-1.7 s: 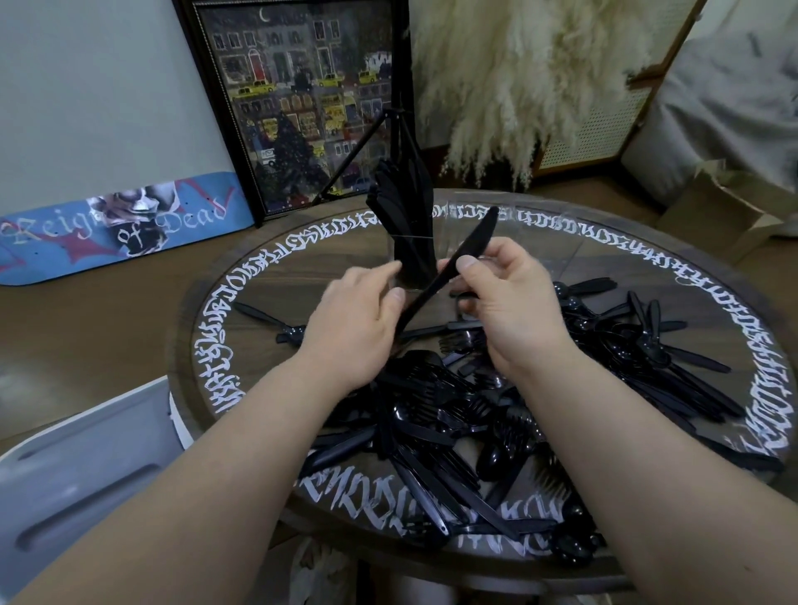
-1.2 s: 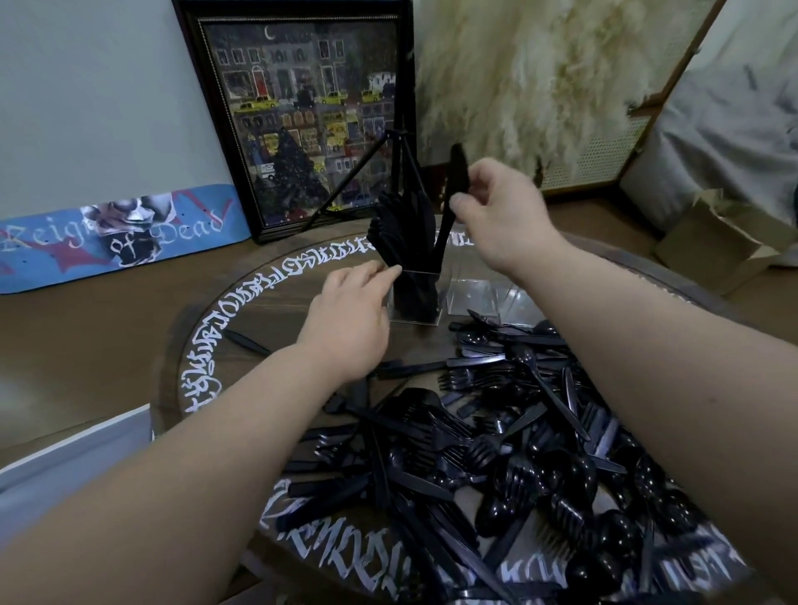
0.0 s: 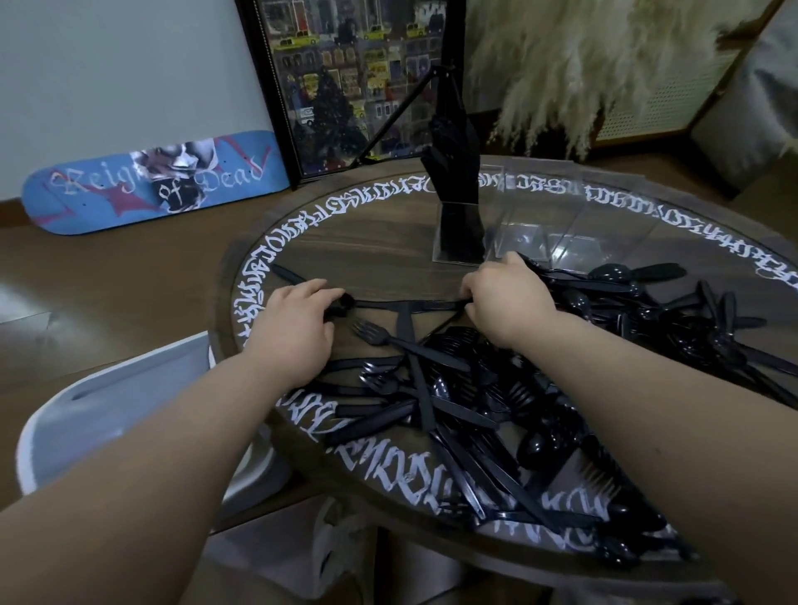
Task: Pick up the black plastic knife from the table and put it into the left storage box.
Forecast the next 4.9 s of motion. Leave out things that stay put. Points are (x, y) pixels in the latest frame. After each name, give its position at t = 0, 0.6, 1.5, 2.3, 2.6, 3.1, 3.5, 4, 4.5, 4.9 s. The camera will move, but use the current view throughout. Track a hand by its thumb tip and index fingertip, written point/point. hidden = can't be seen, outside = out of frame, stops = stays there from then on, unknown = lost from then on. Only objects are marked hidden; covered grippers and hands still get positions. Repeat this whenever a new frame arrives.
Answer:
black plastic knife: (292, 276) (323, 277) (369, 278) (556, 116) (623, 199) (540, 329) (536, 323) (537, 313) (543, 312) (512, 270)
black plastic knife: (418, 304) (384, 302) (404, 285) (589, 192) (655, 253) (600, 334) (574, 316) (637, 275) (633, 275) (541, 320)
black plastic knife: hidden hidden hidden (515, 274) (524, 291) (498, 256) (546, 303) (521, 281) (547, 297) hidden
left hand: (329, 316)/(339, 280) (328, 309)/(333, 288) (382, 325)/(357, 300) (519, 328)/(498, 265) (496, 317)/(506, 301) (450, 283)/(452, 293) (492, 311)/(482, 346) (473, 302)/(473, 331) (494, 313)/(481, 355) (472, 290)/(473, 318)
right hand: (473, 296)/(463, 294) (409, 304)/(409, 297) (390, 311)/(416, 309) (559, 195)/(556, 214) (603, 255)/(618, 272) (598, 332)/(594, 336) (572, 314)/(555, 304) (596, 292)/(594, 297) (587, 293)/(584, 300) (565, 333)/(534, 317)

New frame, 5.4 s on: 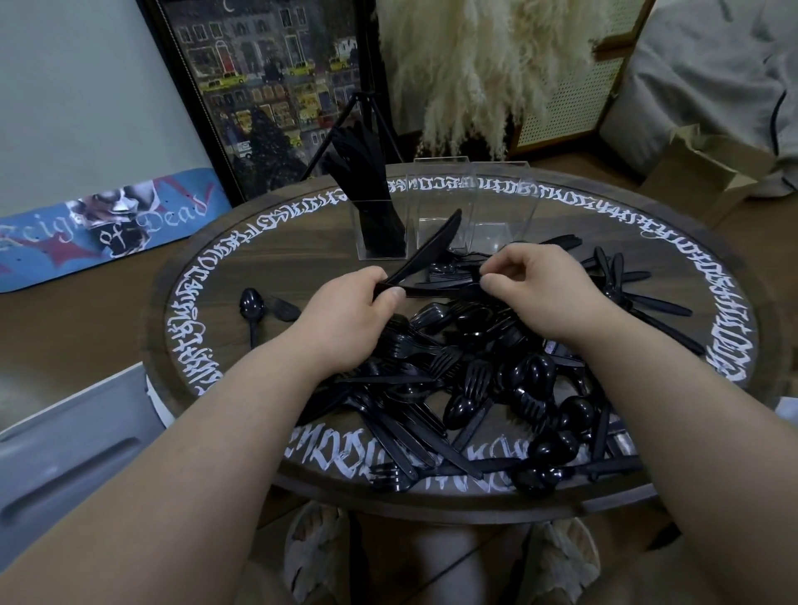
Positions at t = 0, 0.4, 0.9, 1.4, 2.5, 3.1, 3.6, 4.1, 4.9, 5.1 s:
black plastic knife: (424, 253) (391, 242) (436, 249) (445, 264) (418, 89) (365, 180) hidden hidden hidden hidden
left hand: (402, 282)/(391, 305) (384, 267)/(369, 286) (393, 272)/(394, 299) (407, 283)/(404, 317) (348, 232)/(358, 183) (348, 239)/(357, 186) (331, 312)/(325, 252) (251, 368)/(245, 312) (299, 320)/(291, 325) (313, 312)/(306, 318)
right hand: (477, 274)/(477, 275) (498, 274)/(490, 269) (471, 264)/(469, 260) (472, 238)/(482, 208) (438, 62)/(425, 58) (369, 166)/(369, 169) (392, 276)/(383, 245) (382, 333)/(378, 312) (414, 316)/(415, 304) (413, 322)/(415, 315)

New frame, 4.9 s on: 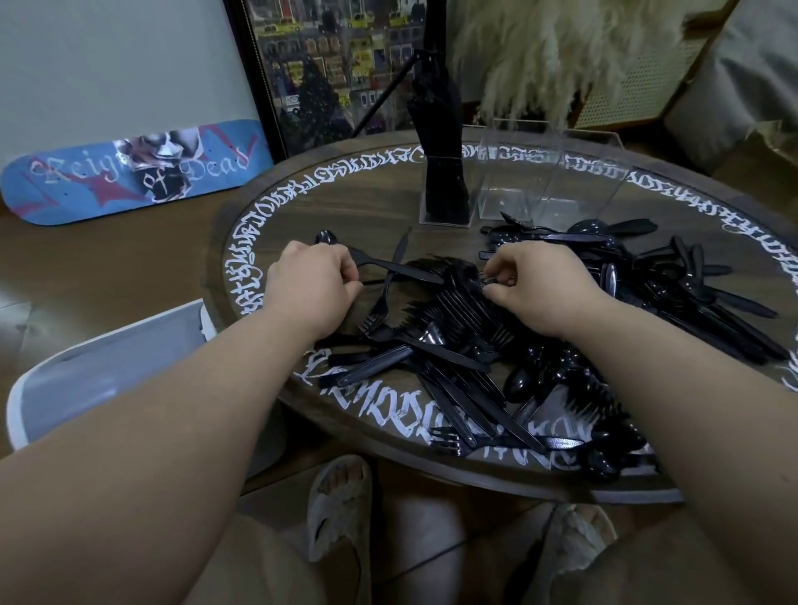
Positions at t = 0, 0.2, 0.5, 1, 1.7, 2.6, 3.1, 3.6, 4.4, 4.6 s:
black plastic knife: (393, 267) (402, 276) (399, 242) (451, 234) (449, 220) (457, 221) (421, 177) (388, 205) (403, 196) (410, 197)
black plastic knife: hidden hidden hidden hidden (496, 228) (458, 250) (464, 227) (429, 256) (442, 236) (455, 235)
left hand: (360, 275)/(354, 279) (377, 268)/(371, 273) (365, 256)/(366, 253) (408, 250)/(417, 244) (406, 248)/(423, 246) (452, 254)/(442, 246) (411, 220)/(415, 235) (376, 244)/(374, 261) (393, 233)/(402, 239) (403, 229)/(413, 239)
right hand: (482, 283)/(483, 272) (482, 289)/(483, 282) (476, 294)/(481, 288) (566, 251)/(562, 234) (548, 247)/(537, 237) (471, 247)/(467, 241) (515, 242)/(513, 209) (486, 261)/(488, 243) (478, 248)/(476, 243) (533, 245)/(536, 228)

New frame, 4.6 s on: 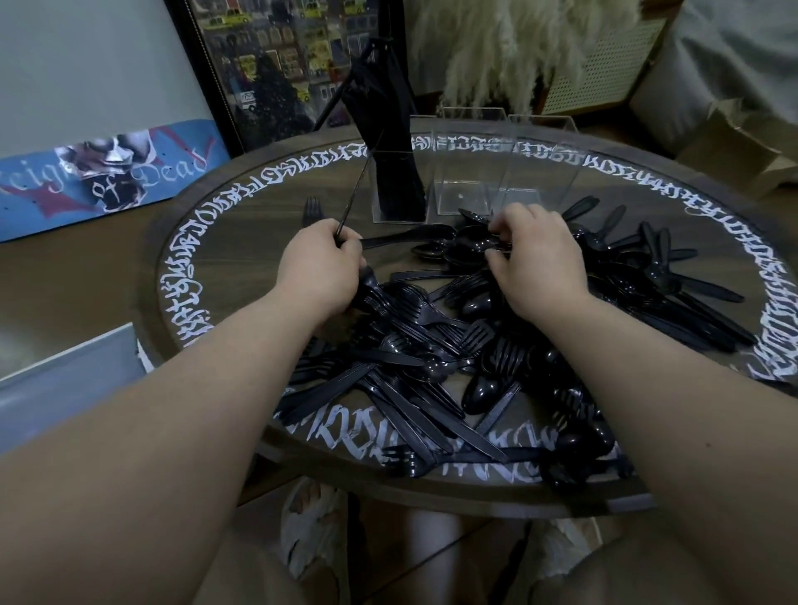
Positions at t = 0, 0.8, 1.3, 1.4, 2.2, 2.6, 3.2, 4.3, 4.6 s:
black plastic knife: (353, 197) (457, 239) (447, 207) (435, 186) (458, 217) (467, 217) (466, 217) (478, 211) (476, 214)
left hand: (349, 233)/(361, 242) (434, 266)/(422, 266) (417, 234)/(409, 238) (407, 221)/(399, 230) (412, 241)/(419, 251) (419, 244)/(424, 268) (434, 224)/(429, 262) (447, 238)/(446, 273) (434, 238)/(451, 246)
right hand: (489, 241)/(492, 223) (535, 258)/(510, 254) (533, 238)/(510, 236) (524, 237)/(504, 232) (501, 192)/(512, 196) (499, 184)/(499, 184) (494, 190)/(500, 194) (488, 183)/(493, 169) (498, 186)/(498, 188)

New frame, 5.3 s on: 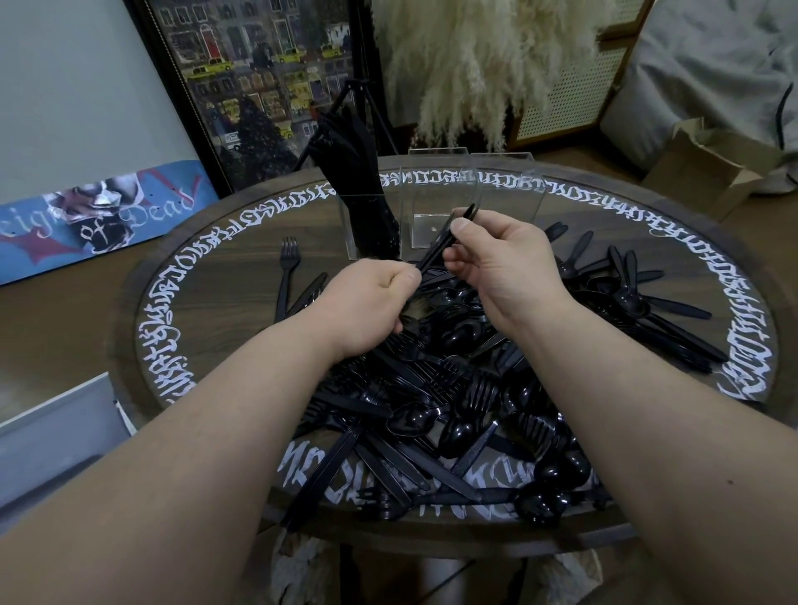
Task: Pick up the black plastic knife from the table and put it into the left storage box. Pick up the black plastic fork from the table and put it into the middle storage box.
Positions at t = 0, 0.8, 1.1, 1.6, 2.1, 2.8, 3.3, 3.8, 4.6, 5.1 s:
black plastic knife: (440, 246) (454, 146) (405, 98) (355, 160) hidden hidden hidden hidden hidden hidden
bunch of black plastic knives: hidden hidden hidden hidden hidden (311, 377) (281, 348) (271, 385) (298, 341) (309, 262)
left hand: (415, 270)/(398, 306) (333, 238)/(348, 189) (326, 234)/(341, 180) (329, 236)/(346, 179) (308, 343)/(302, 299) (309, 396)/(298, 320) (279, 368)/(267, 328) (271, 353)/(252, 333) (286, 357)/(278, 349) (271, 297)/(268, 292)
right hand: (451, 225)/(447, 219) (482, 106)/(479, 107) (407, 51)/(407, 55) (358, 148)/(362, 132) (403, 331)/(407, 326) (400, 342)/(397, 316) (378, 394)/(400, 374) (400, 345)/(411, 347) (382, 334)/(396, 324) (403, 307)/(406, 303)

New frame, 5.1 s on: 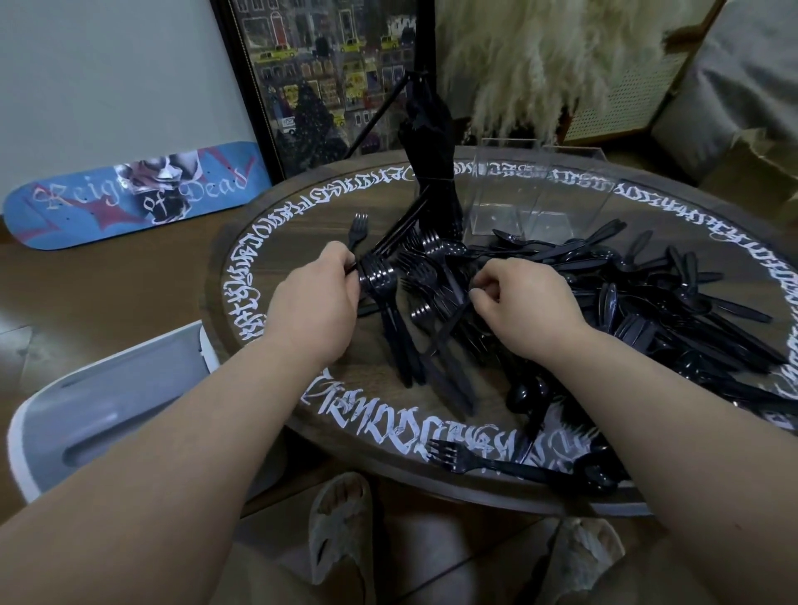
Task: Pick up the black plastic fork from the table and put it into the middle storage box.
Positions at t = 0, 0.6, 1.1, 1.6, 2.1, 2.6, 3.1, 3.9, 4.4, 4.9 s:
bunch of black plastic knives: (393, 234) (479, 239) (473, 258) (475, 257) (497, 240) (550, 108) (476, 72) (435, 145) hidden hidden
black plastic knife: hidden hidden hidden hidden hidden hidden hidden hidden (374, 265) (307, 310)
left hand: (357, 263)/(352, 260) (433, 263)/(434, 250) (447, 276)/(456, 260) (442, 261)/(438, 260) (444, 256)/(452, 254) (409, 218)/(422, 168) (406, 215)/(422, 167) (403, 217)/(426, 173) (341, 265)/(353, 237) (304, 339)/(288, 313)
right hand: (473, 284)/(473, 282) (527, 226)/(514, 235) (522, 244)/(518, 226) (515, 239)/(516, 237) (522, 232)/(518, 222) (599, 74)/(592, 48) (494, 28)/(471, 9) (445, 127)/(432, 133) (465, 212)/(445, 184) (366, 307)/(375, 295)

